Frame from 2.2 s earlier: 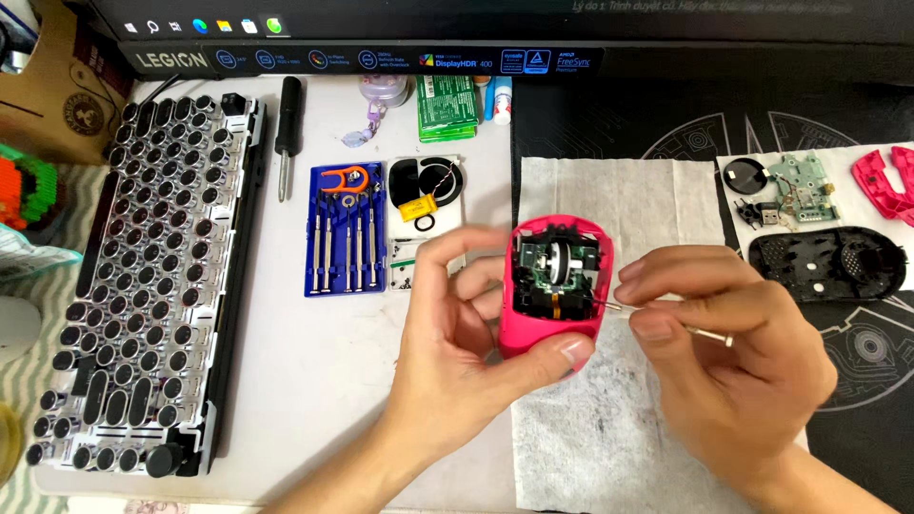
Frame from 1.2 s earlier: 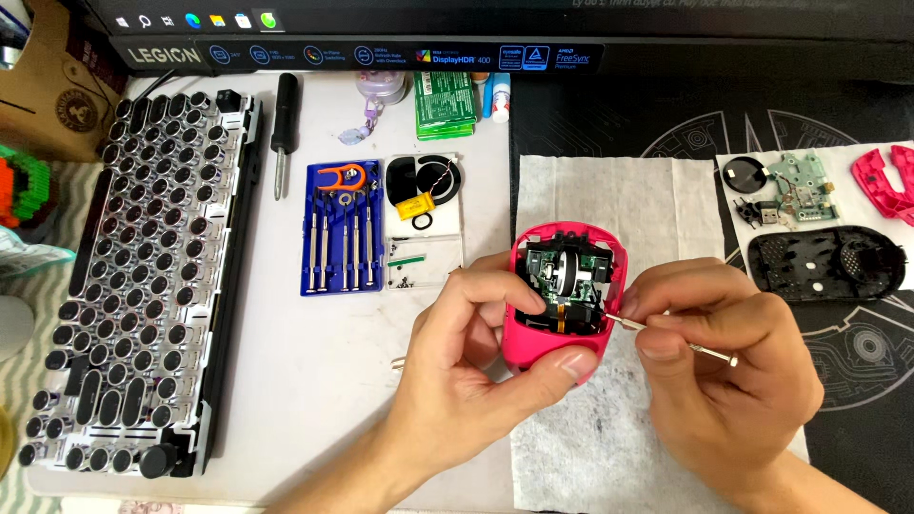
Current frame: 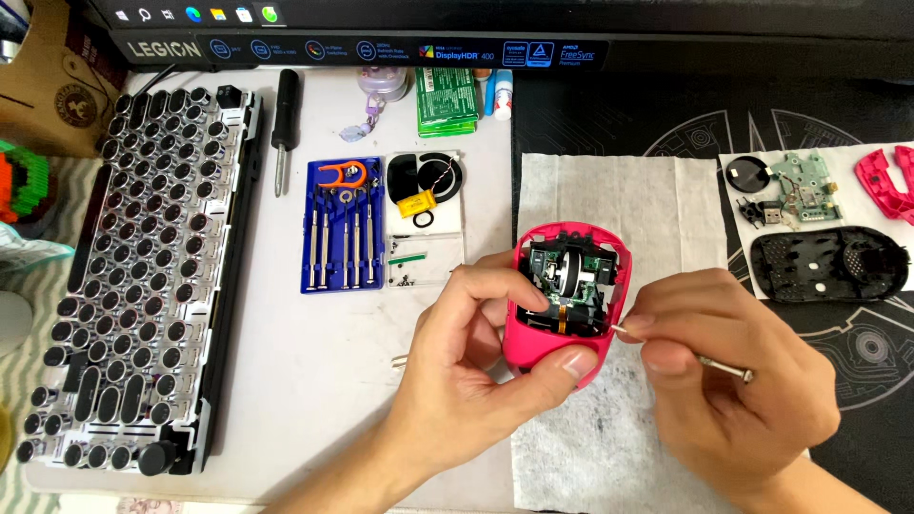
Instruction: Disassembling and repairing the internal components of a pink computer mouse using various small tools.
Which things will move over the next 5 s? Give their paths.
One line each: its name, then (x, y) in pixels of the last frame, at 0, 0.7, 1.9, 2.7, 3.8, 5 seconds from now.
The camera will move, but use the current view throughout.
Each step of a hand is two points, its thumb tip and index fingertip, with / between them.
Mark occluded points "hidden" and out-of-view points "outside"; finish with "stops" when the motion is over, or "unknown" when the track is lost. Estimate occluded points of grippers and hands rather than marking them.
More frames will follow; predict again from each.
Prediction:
pink mouse shell with scroll wheel: (567, 300) (565, 302) (557, 308) (555, 300) (558, 294) (436, 228)
small silver precision screwdriver: (680, 351) (671, 347) (660, 343) (670, 336) (648, 338) (608, 270)
gold tweezers: (400, 360) (400, 360) (400, 360) (400, 360) hidden (445, 358)
left hand: (584, 364)/(538, 309) (582, 363)/(540, 311) (596, 374)/(529, 270) (591, 363)/(520, 264) (588, 376)/(505, 244) (450, 240)/(378, 160)
right hand: (659, 349)/(646, 331) (648, 345)/(640, 326) (634, 336)/(635, 328) (654, 329)/(637, 324) (632, 346)/(623, 328) (466, 369)/(462, 339)

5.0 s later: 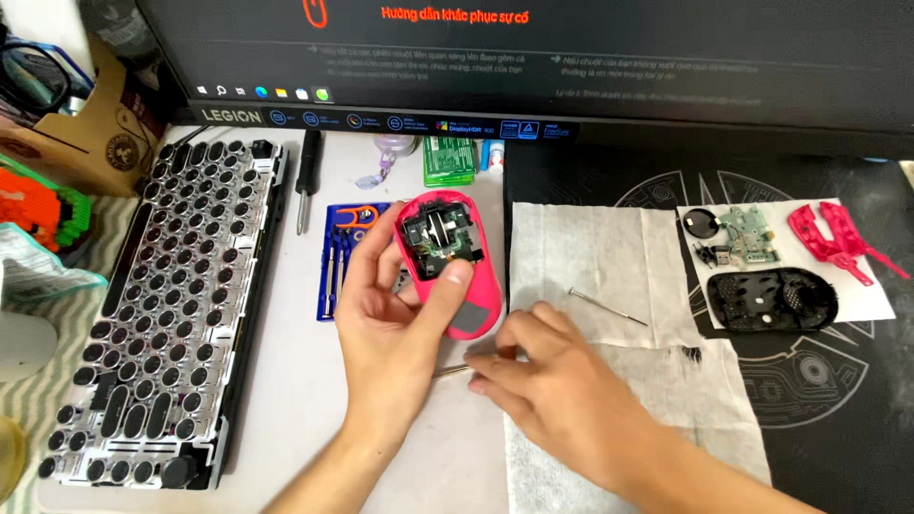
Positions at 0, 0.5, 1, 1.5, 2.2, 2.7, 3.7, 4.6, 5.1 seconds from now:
pink mouse shell with scroll wheel: (448, 263) (443, 254) (523, 297) (527, 295) stops
gold tweezers: (457, 370) (552, 312) (627, 309) (601, 299) (606, 301) (605, 303) (606, 306) (603, 309) (598, 312)
left hand: (461, 272)/(402, 207) (469, 282)/(397, 212) (551, 358)/(486, 270) (555, 356)/(497, 273) (561, 351)/(507, 275) stops
right hand: (470, 388)/(467, 360) (600, 325)/(595, 319) (654, 323)/(645, 306) (635, 285)/(606, 284) (610, 301)/(591, 295) (606, 304)/(588, 297) (611, 304)/(594, 303) stops

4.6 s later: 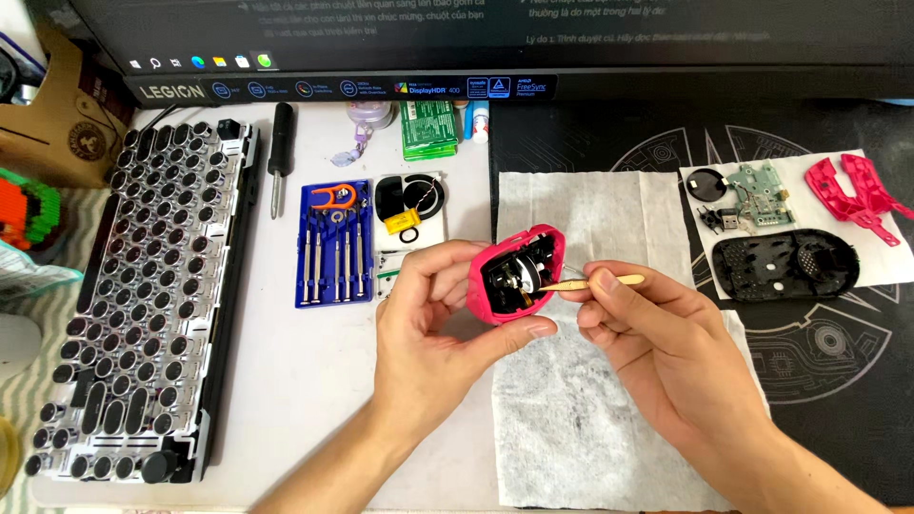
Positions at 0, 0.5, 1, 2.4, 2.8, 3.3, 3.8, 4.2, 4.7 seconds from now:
pink mouse shell with scroll wheel: (516, 276) (513, 273) (507, 264) (476, 269) (517, 304) (516, 310) (515, 310) (514, 314) (537, 310)
gold tweezers: (588, 284) (583, 288) (601, 289) (543, 328) hidden hidden hidden hidden hidden
left hand: (546, 336)/(483, 256) (545, 333)/(481, 253) (534, 328)/(469, 225) (506, 338)/(458, 252) (516, 322)/(506, 278) (512, 313)/(505, 283) (513, 315)/(514, 290) (512, 321)/(517, 290) (466, 265)/(530, 236)
right hand: (603, 283)/(585, 282) (604, 283)/(587, 283) (624, 287)/(601, 277) (552, 332)/(535, 313) (544, 354)/(537, 280) (548, 351)/(541, 283) (551, 345)/(531, 288) (546, 355)/(524, 298) (585, 340)/(551, 345)

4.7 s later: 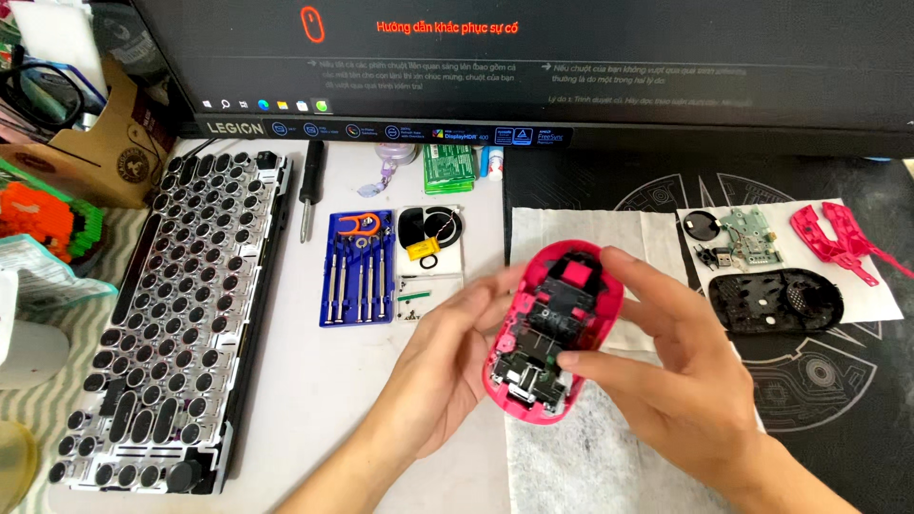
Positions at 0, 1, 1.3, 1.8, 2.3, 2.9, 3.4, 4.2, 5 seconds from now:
pink mouse shell with scroll wheel: (553, 331) (500, 318) (508, 342) (528, 354) (534, 349) (535, 349) (517, 338) (492, 319) (484, 315)
small silver precision screwdriver: hidden (582, 302) (632, 260) hidden hidden hidden hidden hidden hidden
left hand: (491, 288)/(546, 265) (456, 259)/(531, 254) (472, 272)/(552, 291) (491, 287)/(564, 302) (491, 290)/(555, 298) (500, 293)/(557, 298) (479, 279)/(544, 289) (448, 267)/(508, 267) (447, 262)/(504, 263)
right hand: (597, 360)/(566, 363) (593, 314)/(586, 308) (636, 281)/(635, 252) (579, 371)/(565, 365) (564, 356)/(562, 344) (563, 352)/(552, 331) (542, 354)/(540, 321) (495, 330)/(470, 295) (513, 323)/(455, 298)

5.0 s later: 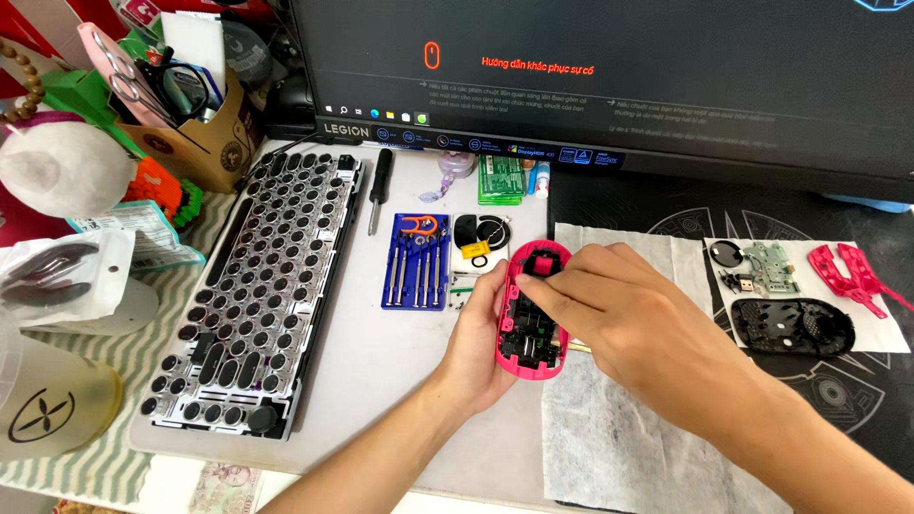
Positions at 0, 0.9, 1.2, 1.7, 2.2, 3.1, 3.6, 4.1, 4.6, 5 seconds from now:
left hand: (505, 261)/(555, 266) (481, 261)/(521, 232) (484, 277)/(508, 234) (491, 268)/(526, 242) (489, 264)/(530, 235) (488, 261)/(527, 237) (488, 260)/(533, 241) (488, 262)/(540, 250) (487, 262)/(539, 256) (487, 265)/(534, 255)
right hand: (569, 311)/(524, 283) (534, 295)/(571, 320) (537, 299)/(560, 320) (564, 294)/(570, 315) (542, 297)/(573, 300) (538, 289)/(553, 298) (543, 287)/(529, 284) (577, 296)/(542, 308) (522, 300)/(517, 291) (550, 292)/(520, 301)

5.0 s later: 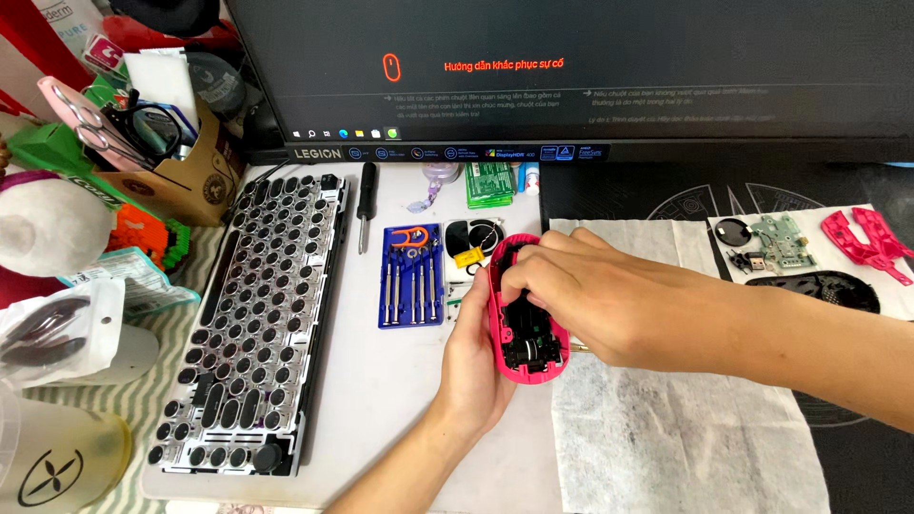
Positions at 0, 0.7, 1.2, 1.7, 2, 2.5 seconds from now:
pink mouse shell with scroll wheel: (527, 308) (524, 308) (411, 269) (402, 262) (407, 263) (424, 264)
small silver precision screwdriver: hidden hidden (523, 282) (521, 303) (528, 301) (539, 297)
left hand: (480, 274)/(530, 258) (479, 274)/(524, 254) (347, 265)/(407, 223) (337, 258)/(399, 221) (345, 255)/(414, 220) (363, 250)/(431, 218)
right hand: (547, 299)/(517, 311) (554, 285)/(536, 304) (546, 280)/(519, 266) (544, 309)/(505, 294) (549, 319)/(502, 304) (572, 309)/(514, 287)

